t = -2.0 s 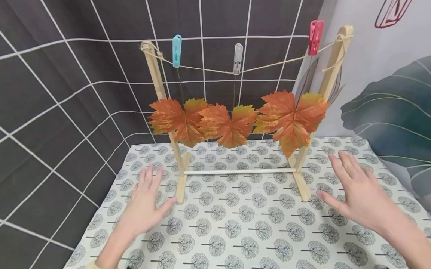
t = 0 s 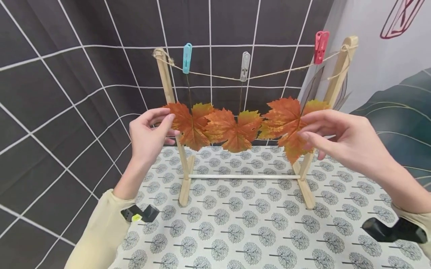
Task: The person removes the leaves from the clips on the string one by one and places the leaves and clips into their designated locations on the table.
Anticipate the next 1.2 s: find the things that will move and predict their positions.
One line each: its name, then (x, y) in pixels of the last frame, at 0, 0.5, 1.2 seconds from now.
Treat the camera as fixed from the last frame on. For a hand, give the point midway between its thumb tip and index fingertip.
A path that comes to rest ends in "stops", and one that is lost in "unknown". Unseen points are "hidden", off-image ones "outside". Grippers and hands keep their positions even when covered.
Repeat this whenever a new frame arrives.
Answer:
left hand: (174, 114) (178, 106) (180, 100)
right hand: (307, 132) (285, 114) (263, 83)

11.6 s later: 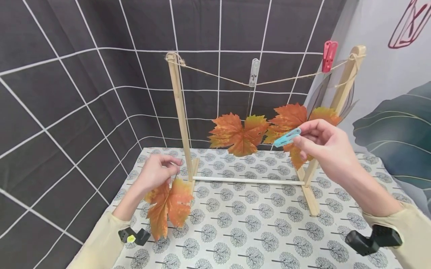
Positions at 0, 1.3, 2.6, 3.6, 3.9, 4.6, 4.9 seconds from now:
orange maple leaf: (169, 205) (172, 223) (176, 234) (178, 239) (179, 240) stops
light blue clothespin: (287, 138) (298, 164) (300, 187) (299, 207) (298, 213) (295, 221) (294, 224)
left hand: (181, 169) (187, 187) (196, 200) (200, 207) (201, 209) stops
right hand: (299, 137) (308, 164) (310, 190) (310, 211) (308, 217) (305, 227) (304, 228)

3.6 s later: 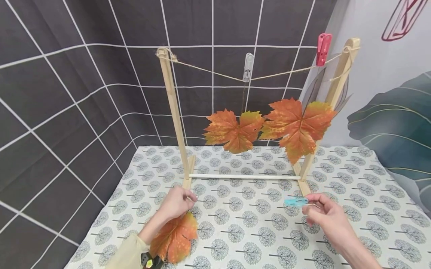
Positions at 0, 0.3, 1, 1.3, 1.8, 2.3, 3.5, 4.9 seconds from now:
light blue clothespin: (296, 203) (294, 208) (292, 216) (290, 219) (290, 222) (290, 224) (288, 226) (288, 227)
left hand: (197, 205) (198, 207) (200, 208) (200, 209) (200, 212) stops
right hand: (306, 206) (304, 212) (302, 221) (301, 223) (300, 226) (300, 228) (298, 233) (298, 235)

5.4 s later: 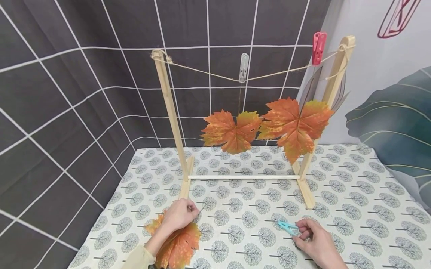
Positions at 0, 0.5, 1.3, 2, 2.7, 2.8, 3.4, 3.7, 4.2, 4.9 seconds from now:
left hand: (200, 216) (199, 211) (201, 200) (201, 183) (206, 166) (207, 163) (213, 149) (216, 140) (219, 131) (224, 121)
right hand: (298, 235) (300, 232) (304, 211) (300, 195) (294, 183) (295, 180) (292, 169) (290, 165) (287, 151) (283, 142)

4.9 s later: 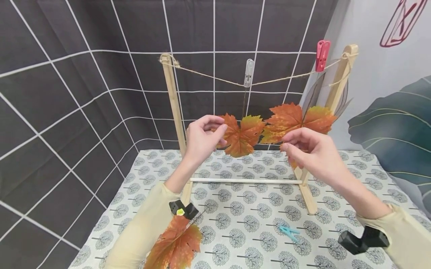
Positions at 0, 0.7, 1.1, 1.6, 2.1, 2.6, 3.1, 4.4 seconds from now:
left hand: (228, 124) (235, 116) (238, 113) (243, 111) (246, 110) stops
right hand: (287, 146) (282, 134) (278, 128) (277, 121) (273, 109) (270, 96) (266, 77) (254, 64)

